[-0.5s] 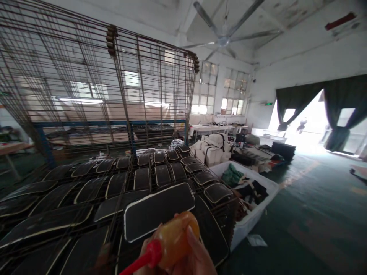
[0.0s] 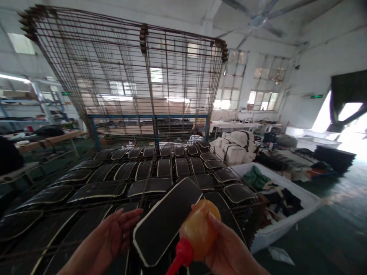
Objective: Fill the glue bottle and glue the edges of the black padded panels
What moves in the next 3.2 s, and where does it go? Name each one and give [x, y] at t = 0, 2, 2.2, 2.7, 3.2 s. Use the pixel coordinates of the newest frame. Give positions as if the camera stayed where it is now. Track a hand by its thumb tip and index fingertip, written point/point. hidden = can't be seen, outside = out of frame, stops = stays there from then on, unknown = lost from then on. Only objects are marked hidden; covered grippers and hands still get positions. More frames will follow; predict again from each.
amber glue bottle with red nozzle: [198, 231] [230, 215] [226, 223] [218, 248] [209, 267]
black padded panel with white edges: [166, 220] [162, 235] [160, 239] [154, 240] [151, 228]
left hand: [133, 218]/[140, 215] [153, 242]/[158, 225] [154, 241]/[159, 226] [154, 228]/[156, 216] [148, 219]/[153, 209]
right hand: [211, 217]/[197, 214] [239, 211]/[239, 194] [235, 220]/[236, 198] [228, 260]/[230, 213] outside/[227, 224]

